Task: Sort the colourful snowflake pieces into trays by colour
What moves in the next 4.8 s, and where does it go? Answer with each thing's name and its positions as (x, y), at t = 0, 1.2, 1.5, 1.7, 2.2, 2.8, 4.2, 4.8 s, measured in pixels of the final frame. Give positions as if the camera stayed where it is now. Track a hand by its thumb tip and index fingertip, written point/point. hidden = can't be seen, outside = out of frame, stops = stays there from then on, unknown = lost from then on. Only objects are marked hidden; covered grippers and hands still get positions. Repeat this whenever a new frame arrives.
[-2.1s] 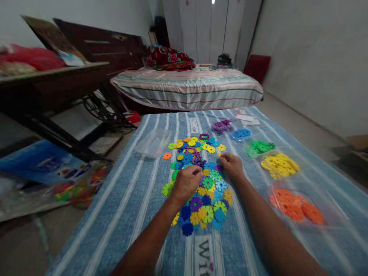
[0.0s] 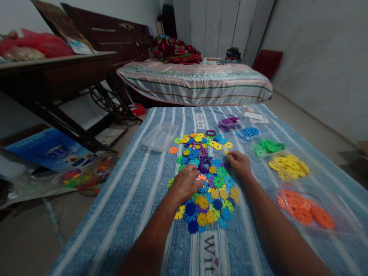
orange snowflake piece: (201, 178) (202, 182) (201, 176) (200, 169) hidden hidden hidden hidden
left hand: (201, 182)/(201, 179) (201, 186)/(196, 185) (199, 172)/(195, 179) (199, 167)/(197, 173) (291, 196)/(288, 190) (192, 173)/(195, 175) (186, 178)/(187, 170) (188, 181)/(187, 174)

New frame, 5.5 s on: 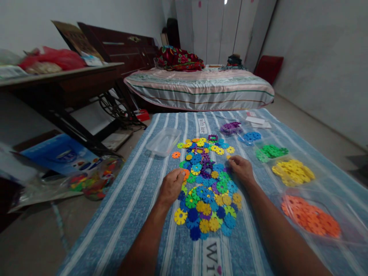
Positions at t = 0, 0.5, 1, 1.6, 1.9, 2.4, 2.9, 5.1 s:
left hand: (184, 172)/(187, 176) (192, 170)/(190, 174) (298, 191)/(293, 194) (191, 177)/(192, 176) (192, 180)/(194, 180) (194, 182)/(196, 180) (193, 182)/(196, 180) (244, 172)/(246, 174)

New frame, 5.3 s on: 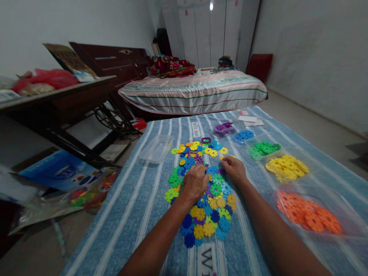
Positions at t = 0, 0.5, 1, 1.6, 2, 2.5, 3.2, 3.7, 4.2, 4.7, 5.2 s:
dark purple plastic piece: (200, 171) (200, 171) (200, 176) (196, 171) (199, 163) (225, 121) stops
purple snowflake piece: hidden hidden hidden hidden hidden hidden hidden (192, 165) (198, 152) (205, 139) hidden
left hand: (207, 175)/(209, 171) (203, 187)/(205, 182) (197, 182)/(200, 177) (193, 178)/(192, 183) (203, 156)/(200, 158) (214, 131)/(213, 133) (192, 171)/(194, 169) (192, 173)/(192, 171) (189, 162)/(189, 166) (201, 138)/(201, 139) (204, 144)/(203, 146)

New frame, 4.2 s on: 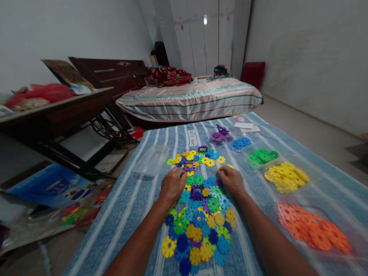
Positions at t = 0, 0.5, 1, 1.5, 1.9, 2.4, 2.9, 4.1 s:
purple snowflake piece: (195, 163) (202, 149) hidden hidden hidden hidden hidden hidden
purple square frame piece: (197, 192) (197, 192) (197, 192) (197, 192) (197, 192) (200, 189) (194, 184) hidden
left hand: (185, 174)/(186, 179) (198, 148)/(197, 149) (201, 154)/(200, 156) (193, 187)/(191, 188) (199, 201)/(199, 193) (201, 194)/(200, 198) (191, 178)/(191, 186) (209, 135)/(210, 135)

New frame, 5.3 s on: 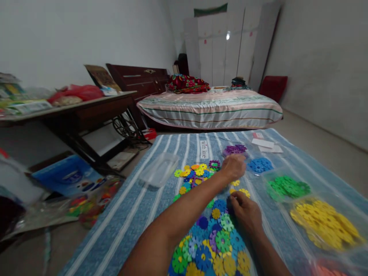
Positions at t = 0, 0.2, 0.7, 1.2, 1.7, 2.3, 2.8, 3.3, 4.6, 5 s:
left hand: (243, 165)/(245, 164) (235, 181)/(235, 182) (205, 229)/(206, 230) (205, 242)/(208, 244) (200, 241)/(204, 243) (201, 240)/(206, 241) stops
right hand: (232, 197)/(230, 199) (233, 198)/(231, 200) (236, 203)/(236, 202) (237, 203)/(237, 201) (237, 201)/(236, 201) (236, 198)/(235, 198) stops

